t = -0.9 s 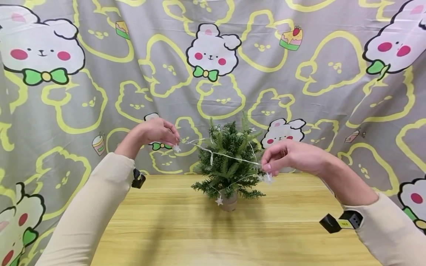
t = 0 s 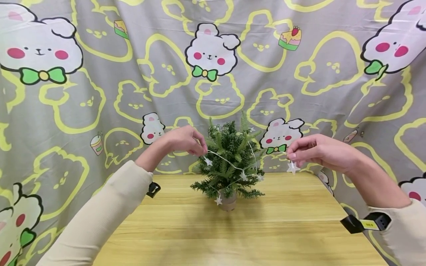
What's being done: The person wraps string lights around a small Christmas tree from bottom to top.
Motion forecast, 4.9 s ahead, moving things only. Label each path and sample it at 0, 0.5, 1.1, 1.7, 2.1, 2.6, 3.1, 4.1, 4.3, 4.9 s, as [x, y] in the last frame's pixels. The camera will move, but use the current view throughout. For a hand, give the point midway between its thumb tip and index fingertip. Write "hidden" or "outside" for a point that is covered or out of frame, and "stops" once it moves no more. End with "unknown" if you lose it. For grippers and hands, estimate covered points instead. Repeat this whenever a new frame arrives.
white star string lights: [242, 169] [243, 168] [241, 169] [239, 166] [239, 160] [236, 157] [233, 159] stops
left hand: [202, 155] [205, 156] [213, 167] [212, 146] [218, 134] stops
right hand: [292, 159] [296, 158] [305, 156] [308, 144] [297, 127] [278, 109] [255, 101] [221, 115] [221, 116] [218, 122]

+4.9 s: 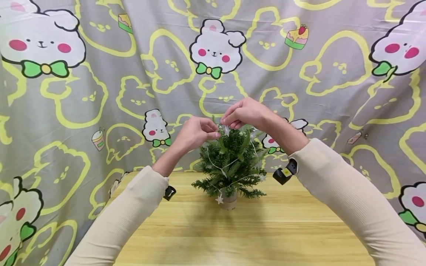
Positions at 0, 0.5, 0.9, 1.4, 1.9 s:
right hand: [223, 121] [221, 123] [226, 125] [234, 131] [230, 136]

